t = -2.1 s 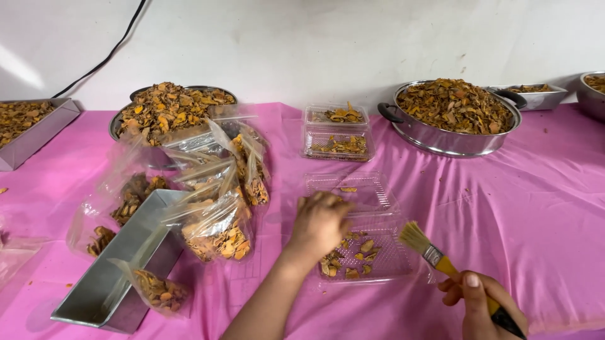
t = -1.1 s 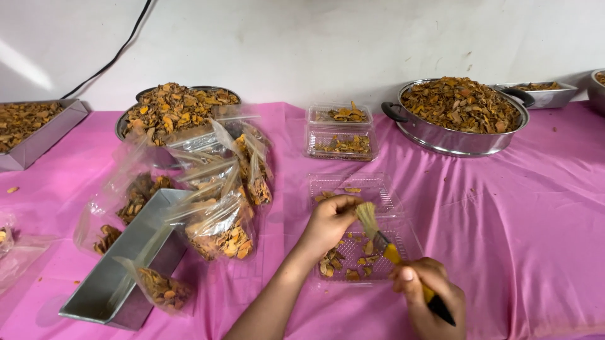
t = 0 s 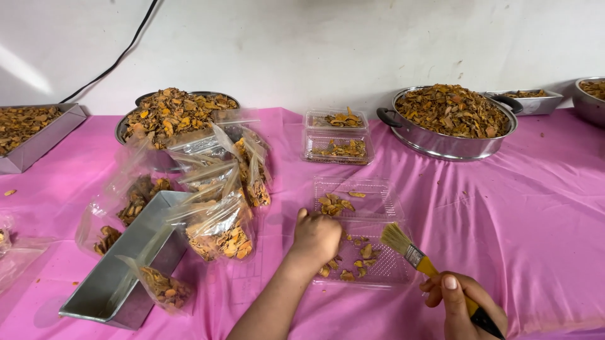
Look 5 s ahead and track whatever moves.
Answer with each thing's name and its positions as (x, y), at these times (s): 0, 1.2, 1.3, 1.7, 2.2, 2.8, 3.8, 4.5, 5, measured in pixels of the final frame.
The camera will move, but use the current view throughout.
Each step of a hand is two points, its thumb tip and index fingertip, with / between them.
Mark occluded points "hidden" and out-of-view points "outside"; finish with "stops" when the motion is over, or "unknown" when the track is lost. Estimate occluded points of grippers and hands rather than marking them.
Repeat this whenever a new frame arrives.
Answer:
yellow-handled paintbrush: (440, 278) (437, 281) (437, 280) (439, 286) (441, 286) (440, 284) (392, 259) (421, 278) (414, 265)
left hand: (321, 236)/(327, 241) (333, 235)/(336, 235) (335, 234)/(337, 236) (335, 235)/(338, 235) (335, 236)/(341, 235) (328, 234)/(331, 238) (358, 222)/(362, 226) (327, 249)/(336, 250) (355, 213)/(356, 203)
right hand: (450, 274)/(431, 280) (450, 278)/(433, 285) (452, 279)/(436, 282) (451, 283)/(436, 288) (451, 283)/(436, 288) (452, 280)/(434, 288) (393, 267)/(387, 270) (429, 275)/(413, 282) (424, 262)/(405, 273)

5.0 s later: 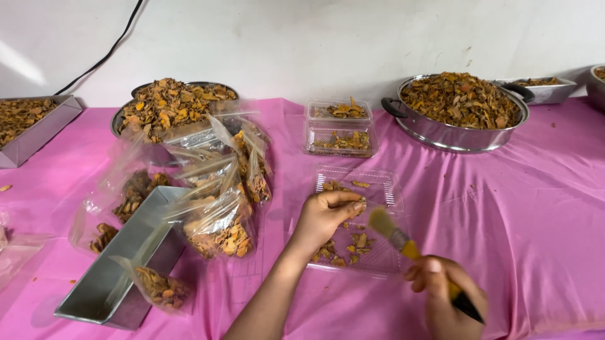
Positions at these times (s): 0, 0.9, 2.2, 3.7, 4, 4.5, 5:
yellow-handled paintbrush: (423, 263) (451, 275) (446, 283) (442, 272) (445, 275) (424, 276) (406, 273)
left hand: (361, 208)/(362, 197) (361, 250)/(359, 250) (315, 245)/(321, 253) (342, 252)/(330, 236) (314, 247)/(322, 248) (352, 214)/(358, 213) (353, 208)/(358, 204)
right hand: (434, 260)/(414, 271) (463, 269)/(449, 274) (455, 277)/(437, 284) (454, 271)/(434, 280) (456, 273)/(437, 278) (433, 278)/(410, 281) (407, 272)/(396, 282)

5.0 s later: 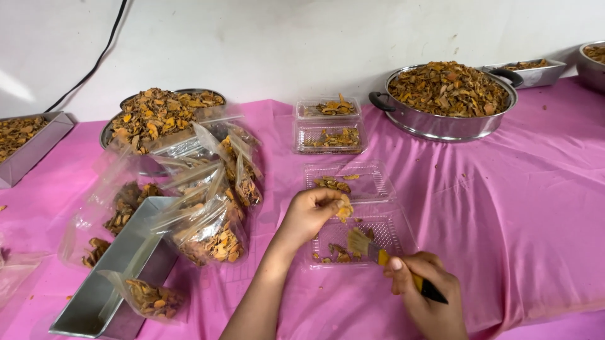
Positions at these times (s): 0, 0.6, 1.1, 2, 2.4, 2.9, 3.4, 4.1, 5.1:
yellow-handled paintbrush: (395, 265) (441, 265) (419, 265) (429, 266) (439, 267) (390, 271) (443, 272) (447, 273) (429, 259)
dried orange root slice: hidden (371, 234) (358, 223) hidden hidden hidden hidden hidden hidden
left hand: (343, 204)/(347, 199) (366, 258)/(368, 245) (357, 226)/(363, 218) (348, 246)/(347, 225) (345, 248)/(339, 250) (350, 205)/(354, 201) (363, 242)/(360, 220) (350, 242)/(358, 243) (332, 209)/(339, 208)
right hand: (396, 264)/(386, 275) (450, 259)/(436, 264) (433, 270)/(411, 283) (437, 264)/(422, 270) (449, 265)/(429, 272) (389, 272)/(388, 287) (452, 270)/(435, 274) (456, 270)/(437, 276) (441, 258)/(425, 265)

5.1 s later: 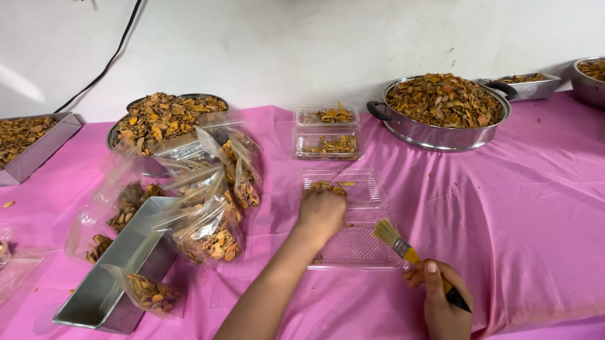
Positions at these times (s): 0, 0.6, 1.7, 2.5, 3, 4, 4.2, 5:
yellow-handled paintbrush: (420, 263) (416, 267) (416, 269) (417, 269) (422, 267) (431, 271) (410, 270) (410, 276)
left hand: (329, 212)/(336, 212) (335, 222)/(339, 227) (354, 230)/(354, 230) (355, 241)/(357, 243) (364, 209)/(370, 205) (358, 246)/(358, 250) (374, 226)/(382, 221) (301, 229)/(308, 225)
right hand: (431, 263)/(416, 269) (425, 265)/(409, 273) (425, 264)/(410, 276) (425, 265)/(412, 278) (432, 266)/(418, 269) (448, 276)/(431, 282) (422, 277)/(403, 286) (418, 270)/(406, 281)

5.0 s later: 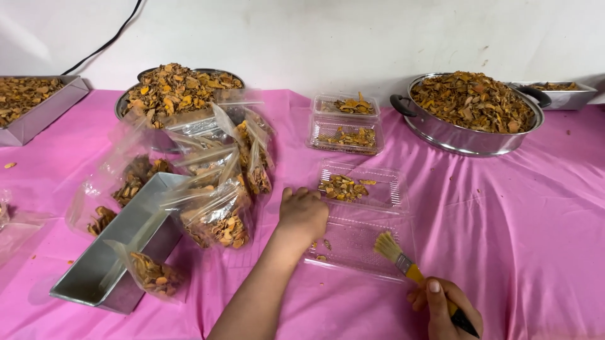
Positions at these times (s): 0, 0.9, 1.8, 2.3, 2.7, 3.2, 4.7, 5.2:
yellow-handled paintbrush: (424, 283) (424, 284) (401, 272) (418, 270) (418, 272) (424, 276) (417, 280) (447, 283)
small dried root piece: hidden hidden (345, 250) (345, 250) (345, 250) (345, 250) (364, 207) hidden
left hand: (310, 222)/(317, 219) (321, 242)/(326, 244) (366, 214)/(373, 204) (331, 181)/(339, 169) (310, 250)/(313, 243) (338, 237)/(326, 233) (362, 211)/(362, 208) (332, 192)/(340, 177)
right hand: (434, 278)/(418, 288) (433, 281)/(416, 295) (406, 275)/(393, 285) (428, 270)/(412, 276) (431, 273)/(415, 277) (433, 273)/(417, 281) (420, 285)/(403, 287) (454, 275)/(438, 281)

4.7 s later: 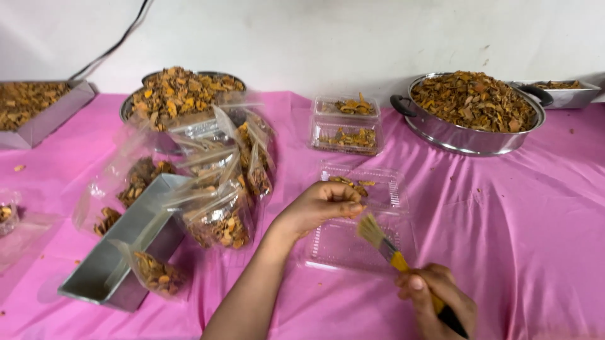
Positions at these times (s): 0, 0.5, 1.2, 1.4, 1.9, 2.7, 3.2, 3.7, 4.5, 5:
yellow-handled paintbrush: (410, 276) (443, 279) (460, 264) (463, 266) (472, 269) (465, 269) stops
clear plastic clamshell container: (358, 216) (358, 216) (367, 220) (371, 212) (383, 242) (398, 245) stops
empty clear zip bag: (112, 170) (112, 170) (112, 170) (112, 170) (112, 170) (112, 170) (112, 170) (115, 204) (329, 276) (359, 296)
left hand: (360, 209)/(360, 206) (332, 191)/(340, 176) (313, 209)/(319, 214) (322, 215)/(332, 216) (352, 264)/(353, 266) (361, 308)/(358, 300) (131, 277)/(136, 280) (93, 249)/(75, 288) (319, 322)/outside outside/(360, 303)
right hand: (416, 282)/(400, 284) (452, 272)/(437, 278) (428, 291)/(444, 264) (428, 289)/(445, 262) (437, 289)/(454, 263) (454, 291)/(461, 246) (473, 284)/(479, 248) (491, 313)/(500, 277) outside outside/(370, 334)

